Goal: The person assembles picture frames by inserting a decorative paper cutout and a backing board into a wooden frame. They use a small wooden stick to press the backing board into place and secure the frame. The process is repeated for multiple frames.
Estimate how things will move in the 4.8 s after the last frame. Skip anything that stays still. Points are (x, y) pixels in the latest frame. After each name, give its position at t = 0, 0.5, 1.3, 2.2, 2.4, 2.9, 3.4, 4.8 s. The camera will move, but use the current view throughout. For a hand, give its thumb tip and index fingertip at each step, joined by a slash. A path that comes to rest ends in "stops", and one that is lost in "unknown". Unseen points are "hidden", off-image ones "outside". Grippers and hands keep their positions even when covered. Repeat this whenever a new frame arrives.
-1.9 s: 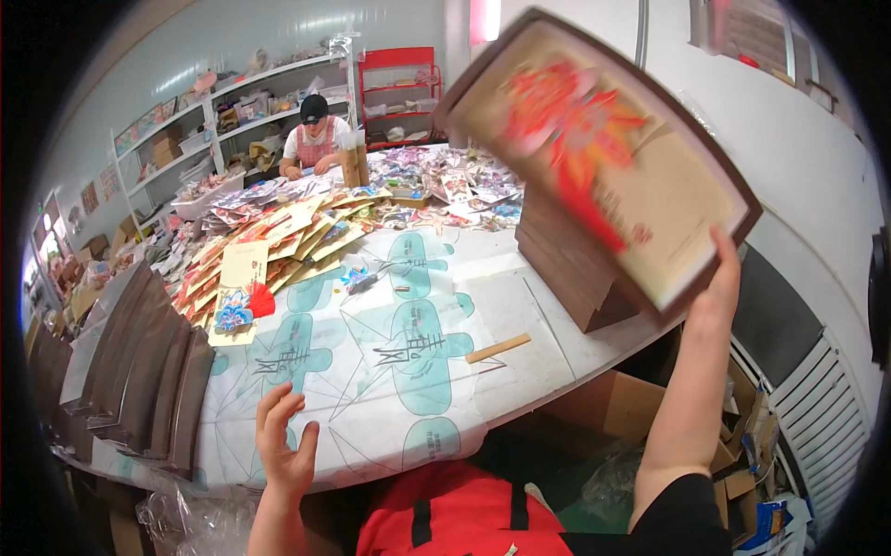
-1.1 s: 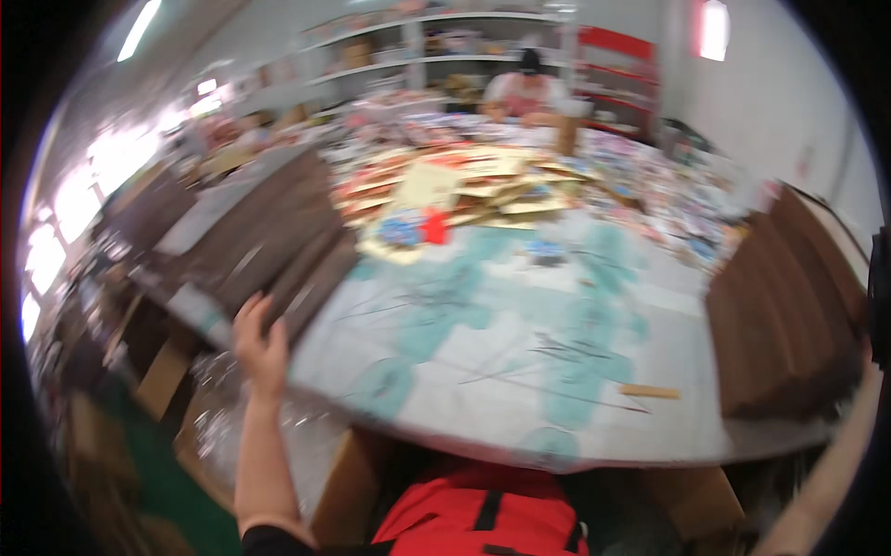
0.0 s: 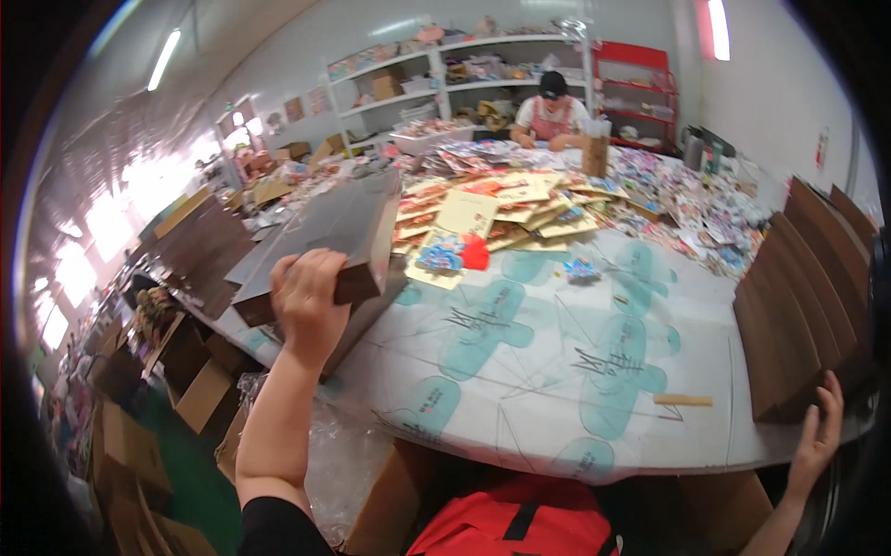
empty brown wooden picture frame: (327, 247) (577, 358) (526, 384) (546, 382) (545, 381) (546, 381) (548, 381) (562, 378)
black backing board with stand: (320, 236) (529, 340) (529, 389) (554, 384) (553, 384) (553, 384) (554, 385) (561, 377)
clear plastic wrap: (327, 243) (531, 347) (529, 389) (554, 384) (553, 384) (553, 384) (554, 385) (560, 379)
long thin metal rod: (731, 389) (731, 389) (755, 319) (654, 390) (640, 377) (645, 377) (730, 381) (722, 379)
left hand: (334, 278)/(336, 261) (473, 420)/(454, 398) (484, 485)/(474, 434) (483, 446)/(486, 407) (484, 446)/(485, 408) unknown
right hand: (818, 407)/(821, 386) (708, 416)/(716, 403) (737, 384)/(728, 394) (573, 410)/(563, 414) (543, 416)/(538, 421) (540, 420)/(537, 424) (630, 414)/(626, 417) (575, 431)/(582, 410)

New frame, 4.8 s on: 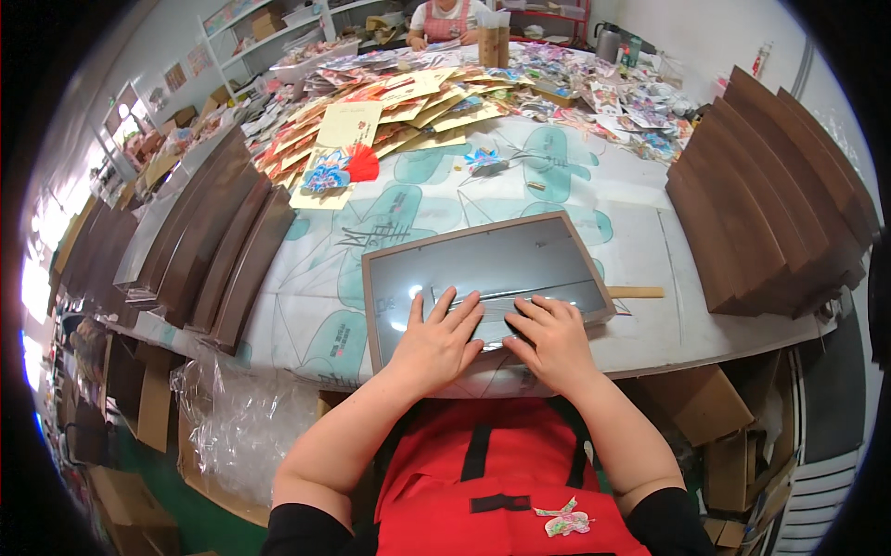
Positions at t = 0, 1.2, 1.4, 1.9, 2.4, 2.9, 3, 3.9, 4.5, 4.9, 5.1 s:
empty brown wooden picture frame: (483, 285) (480, 292) (472, 290) (475, 313) (473, 312) (473, 318) (474, 319) (596, 173) (622, 167) (611, 160) (530, 200)
black backing board with stand: (483, 282) (481, 289) (472, 290) (475, 313) (473, 312) (473, 318) (473, 319) (564, 228) (625, 163) (607, 171) (577, 199)
clear plastic wrap: (483, 285) (438, 267) (325, 311) (334, 367) (317, 380) (337, 414) (363, 425) (469, 204) (411, 326) (235, 379) (225, 378)
left hand: (474, 346)/(478, 310) (371, 214)/(363, 196) (230, 305)/(219, 289) (346, 379)/(324, 337) (419, 407)/(405, 395) (405, 437)/(403, 443) (423, 442)/(420, 440) (560, 284)/(572, 256) (394, 388)/(404, 377) (237, 412)/(222, 398) (227, 394)/(199, 378)
right hand: (512, 344)/(516, 318) (584, 290)/(585, 269) (593, 291)/(591, 271) (565, 310)/(564, 283) (492, 348)/(487, 330) (487, 355)/(486, 330) (481, 365)/(485, 332) (615, 273)/(643, 215) (660, 232)/(677, 209) (637, 254)/(680, 226) (579, 296)/(593, 251)

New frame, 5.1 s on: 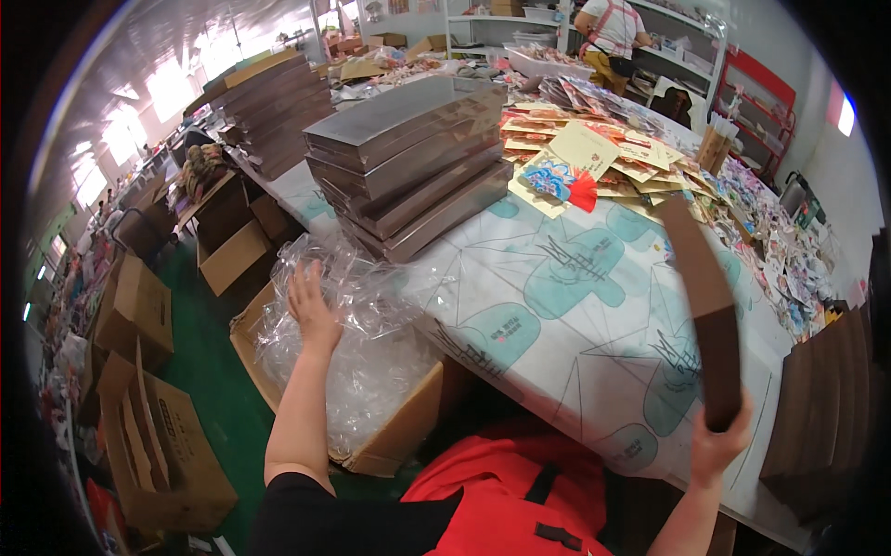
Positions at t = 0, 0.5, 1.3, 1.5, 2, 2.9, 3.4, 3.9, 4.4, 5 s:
empty brown wooden picture frame: (707, 313) (631, 362) (602, 359) (602, 359) (602, 359) (602, 359) (602, 359) (597, 361) (599, 360) (607, 354)
black backing board with stand: (738, 332) (638, 356) (603, 359) (603, 359) (603, 359) (603, 359) (603, 359) (601, 356) (602, 356) (611, 342)
clear plastic wrap: (365, 289) (339, 318) (352, 302) (323, 315) (351, 315) (331, 327) (339, 336) stops
small flat wooden stick: (729, 430) (729, 430) (729, 430) (729, 430) (714, 426) (690, 426) (647, 428) (637, 428) (633, 441) (567, 354)
left hand: (344, 302)/(327, 269) (392, 362)/(388, 344) (359, 333)/(373, 302) (365, 367)/(380, 354) (365, 326)/(368, 303) (391, 380)/(399, 368) (468, 365)/(477, 344) (610, 439)/(626, 410) (610, 439)/(619, 422) (527, 367)/(543, 329)
right hand: (708, 408)/(740, 381) (639, 427)/(647, 392) (623, 427)/(628, 417) (702, 445)/(710, 435) (726, 441)/(733, 428) (685, 449)/(686, 439) (669, 443)/(670, 442) (655, 435)/(657, 438) (652, 456)/(658, 453) (588, 360)/(592, 363)

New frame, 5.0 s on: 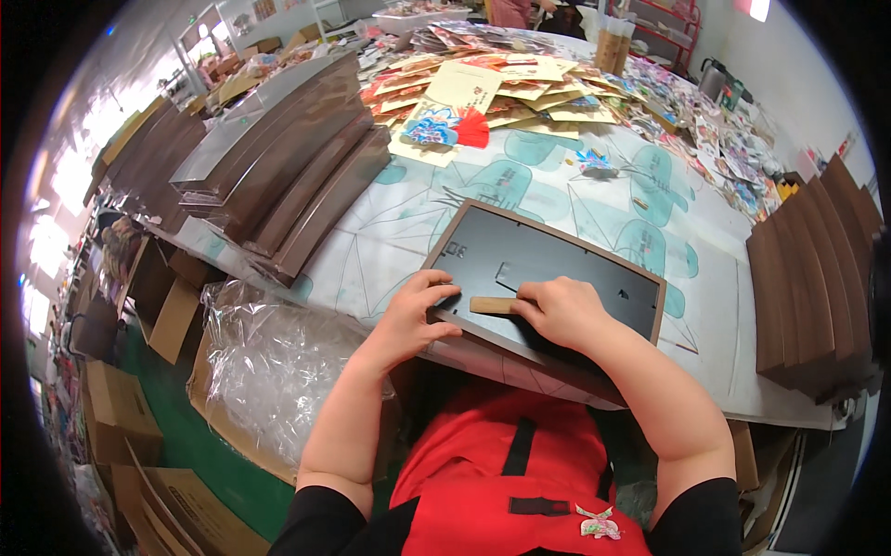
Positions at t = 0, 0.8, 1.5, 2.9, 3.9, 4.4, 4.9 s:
small flat wooden stick: (494, 306) (479, 313) (462, 265) (525, 240) (592, 257) (586, 249) (701, 269)
left hand: (456, 334)/(458, 288) (459, 335)/(457, 303) (433, 270)/(431, 252) (436, 284)/(436, 258) (434, 282)/(434, 257) (433, 281)/(433, 256) (427, 252)/(429, 231)
right hand: (518, 306)/(526, 307) (508, 322)/(519, 319) (490, 279)/(483, 269) (539, 278)/(535, 251) (599, 288)/(597, 267) (592, 278)/(588, 250) (690, 296)/(688, 290)

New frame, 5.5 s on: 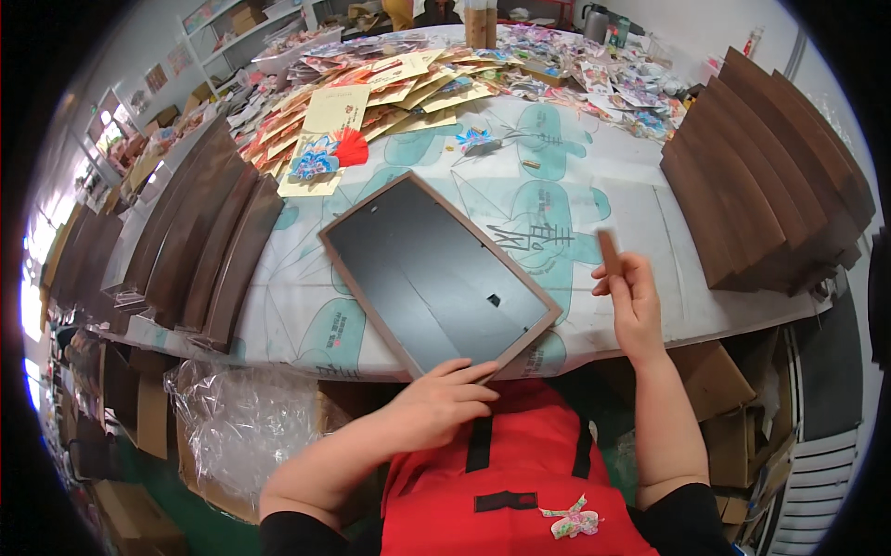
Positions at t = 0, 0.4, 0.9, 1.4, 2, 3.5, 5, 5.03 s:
empty brown wooden picture frame: (439, 278) (405, 267) (403, 266) (402, 265) (461, 263) (468, 275) stops
black backing board with stand: (439, 278) (406, 263) (406, 263) (405, 262) (461, 263) (467, 276) (462, 283) (462, 283)
small flat wooden stick: (610, 254) (467, 329) (444, 341) (445, 351) (642, 273) stops
left hand: (457, 416)/(482, 413) (430, 373)/(429, 330) (437, 374)/(436, 336) (436, 371)/(433, 355) (405, 306)/(394, 294) (404, 208)/(393, 215) (507, 217)/(517, 204) (507, 217)/(518, 205)
right hand: (613, 276)/(610, 263) (486, 313)/(503, 315) (454, 325)/(478, 316) (472, 342)/(492, 340) (516, 274)/(533, 255) (534, 269)/(543, 279) (526, 274)/(541, 281) (525, 275)/(541, 282)

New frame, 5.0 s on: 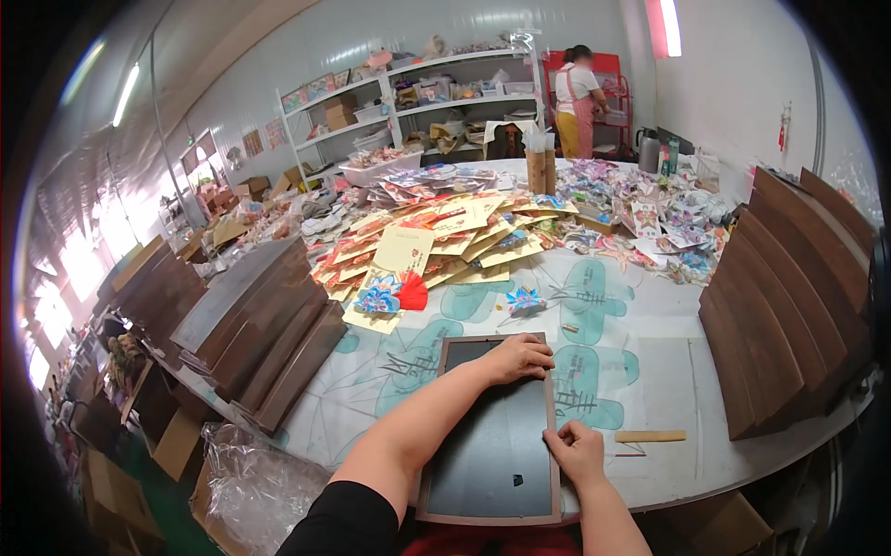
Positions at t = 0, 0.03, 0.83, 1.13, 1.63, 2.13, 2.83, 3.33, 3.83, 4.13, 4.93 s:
empty brown wooden picture frame: (491, 428) (492, 428) (492, 429) (493, 430) (496, 427) (500, 425) (502, 427) (531, 418) (567, 413) (569, 418) (576, 401)
black backing board with stand: (491, 434) (492, 433) (494, 433) (495, 436) (498, 423) (501, 419) (404, 355) (364, 409) (389, 420) stops
left hand: (541, 378)/(552, 366) (541, 379)/(552, 367) (537, 374)/(546, 370) (536, 371)/(547, 367) (447, 411)/(438, 386) (483, 446)/(477, 406) (356, 382)/(376, 353) (340, 407)/(346, 399) (394, 356)/(395, 332) (434, 318)/(439, 298) (452, 272)/(444, 258)
right hand: (547, 434)/(561, 441) (546, 435)/(561, 441) (547, 434)/(560, 439) (550, 431)/(563, 437) (551, 427)/(565, 433) (560, 429)/(567, 440) (550, 442)/(565, 427) (583, 429)/(590, 417) (638, 426)/(633, 426) (642, 433)/(637, 437) (640, 434)/(637, 435)

